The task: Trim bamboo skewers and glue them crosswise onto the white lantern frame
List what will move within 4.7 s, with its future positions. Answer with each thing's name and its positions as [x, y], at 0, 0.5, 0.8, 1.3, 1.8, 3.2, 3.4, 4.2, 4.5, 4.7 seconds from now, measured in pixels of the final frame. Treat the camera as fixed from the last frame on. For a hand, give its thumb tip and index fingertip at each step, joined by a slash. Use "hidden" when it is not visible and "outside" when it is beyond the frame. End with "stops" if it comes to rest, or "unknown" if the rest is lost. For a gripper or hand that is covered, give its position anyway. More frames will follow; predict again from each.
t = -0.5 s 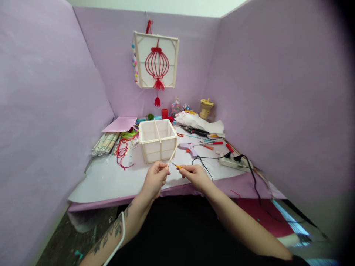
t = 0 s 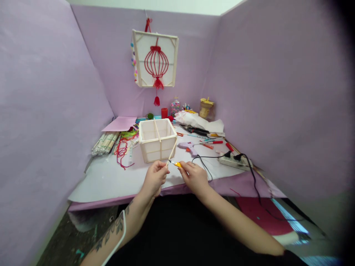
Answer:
right hand: [180, 167]/[178, 164] [180, 169]/[177, 173] [180, 169]/[180, 178] [181, 167]/[178, 165] [181, 167]/[179, 163] [182, 166]/[181, 161] [180, 168]/[178, 170] [181, 168]/[178, 169] [181, 166]/[179, 163] [181, 166]/[180, 162]

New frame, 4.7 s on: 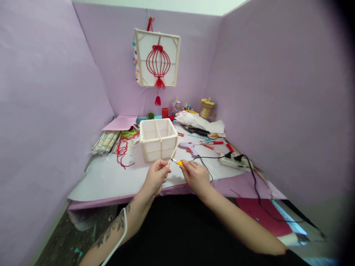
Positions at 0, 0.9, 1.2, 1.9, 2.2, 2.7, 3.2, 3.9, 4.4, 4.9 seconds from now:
yellow utility knife: [180, 163] [181, 164] [181, 164] [187, 160] [183, 163] [182, 164] [179, 163] stops
right hand: [182, 166]/[180, 162] [181, 167]/[178, 166] [182, 166]/[181, 163] [188, 161]/[184, 159] [183, 165]/[179, 167] [182, 166]/[182, 174] [181, 166]/[179, 163] [180, 166]/[180, 173] [180, 166]/[178, 173] [180, 165]/[177, 164]

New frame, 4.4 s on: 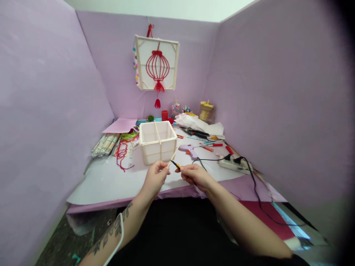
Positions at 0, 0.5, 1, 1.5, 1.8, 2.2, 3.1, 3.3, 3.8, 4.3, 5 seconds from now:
right hand: [180, 168]/[178, 176] [179, 168]/[177, 167] [182, 165]/[181, 160] [183, 166]/[179, 170] [182, 167]/[177, 171] [182, 168]/[177, 168] [180, 167]/[181, 179] [180, 168]/[181, 177] [181, 168]/[182, 178] [180, 169]/[177, 170] [181, 169]/[178, 166]

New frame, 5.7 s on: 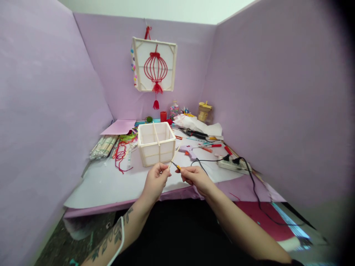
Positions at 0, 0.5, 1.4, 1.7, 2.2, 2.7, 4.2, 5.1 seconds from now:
right hand: [180, 170]/[181, 179] [179, 170]/[176, 172] [179, 170]/[182, 181] [178, 171]/[176, 172] [180, 170]/[178, 164] [178, 170]/[180, 179] [178, 169]/[179, 178] [178, 170]/[175, 168]

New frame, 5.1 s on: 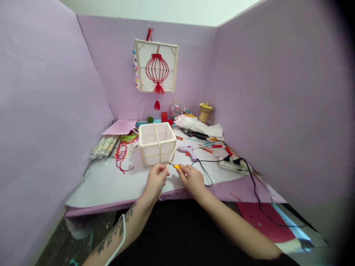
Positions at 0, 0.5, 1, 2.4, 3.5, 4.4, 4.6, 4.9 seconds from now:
bamboo skewer: [171, 158] [173, 158] [174, 158] [157, 155] [258, 157] [311, 160] [294, 160] [297, 161]
yellow utility knife: [177, 168] [187, 163] [182, 169] [186, 165] [262, 165] [313, 172] [300, 169] [303, 171]
black glue gun cord: [207, 174] [207, 174] [207, 174] [207, 174] [207, 174] [207, 174] [216, 182] [230, 193]
left hand: [170, 169]/[166, 169] [172, 169]/[168, 169] [173, 168]/[169, 169] [148, 168]/[147, 169] [172, 187]/[165, 170] [249, 221]/[242, 197] unknown
right hand: [178, 170]/[176, 168] [188, 166]/[186, 162] [184, 171]/[179, 168] [185, 165]/[183, 172] [249, 158]/[246, 158] [295, 163]/[288, 164] [286, 162]/[279, 163] [286, 163]/[278, 163]

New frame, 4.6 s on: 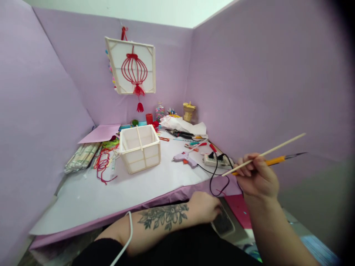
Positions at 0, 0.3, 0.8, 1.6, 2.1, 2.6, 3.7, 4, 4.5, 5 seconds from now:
bamboo skewer: [264, 154] [266, 156] [274, 155] [233, 159] [167, 152] [146, 142] [140, 129] [133, 128] [133, 130] [137, 136]
yellow utility knife: [270, 163] [272, 164] [279, 164] [241, 164] [184, 158] [163, 167] stops
black glue gun cord: [201, 181] [215, 192] [218, 192] [199, 188] [188, 180] stops
right hand: [258, 158]/[252, 159] [257, 159]/[251, 159] [264, 159]/[257, 160] [230, 159]/[226, 162] [173, 161]/[173, 152] [165, 144]/[165, 137] [134, 138]/[138, 138] [138, 132]/[142, 134] [145, 128]/[141, 129] [149, 134]/[148, 137]

